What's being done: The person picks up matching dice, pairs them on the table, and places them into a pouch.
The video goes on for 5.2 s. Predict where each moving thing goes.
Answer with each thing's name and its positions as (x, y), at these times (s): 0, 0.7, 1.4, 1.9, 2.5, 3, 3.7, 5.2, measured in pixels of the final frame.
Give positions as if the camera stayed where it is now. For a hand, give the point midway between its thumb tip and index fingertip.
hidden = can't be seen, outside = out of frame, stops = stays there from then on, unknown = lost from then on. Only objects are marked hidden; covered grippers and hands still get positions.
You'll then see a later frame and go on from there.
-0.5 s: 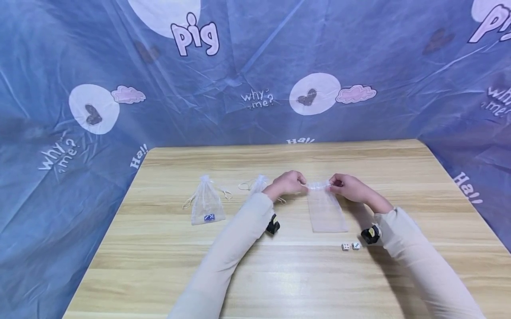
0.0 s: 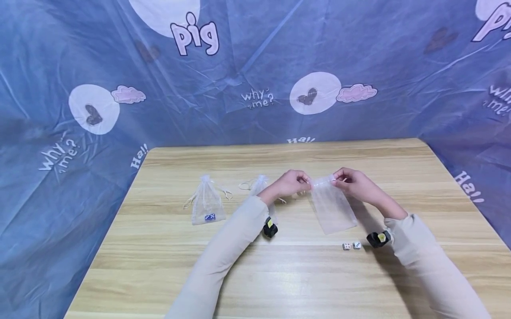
sheer white drawstring pouch: (331, 206) (324, 195) (325, 197) (325, 197) (325, 199) (325, 199) (322, 200) (321, 200)
white die: (357, 245) (357, 245) (357, 245) (357, 245) (357, 245) (357, 245) (357, 245) (343, 198)
left hand: (318, 187) (325, 180) (328, 197) (330, 197) (335, 198) (338, 197) (337, 201) (334, 202)
right hand: (339, 183) (348, 182) (349, 189) (348, 191) (344, 192) (344, 191) (366, 234) (352, 202)

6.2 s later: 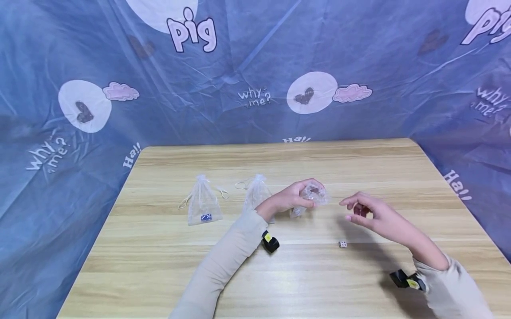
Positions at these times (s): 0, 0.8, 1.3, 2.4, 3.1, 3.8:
white die: (343, 244) (342, 244) (349, 223) hidden hidden hidden
left hand: (326, 200) (327, 199) (327, 200) (324, 198) (310, 191) (297, 188)
right hand: (351, 214) (348, 250) (355, 226) (334, 196) (334, 197) (350, 196)

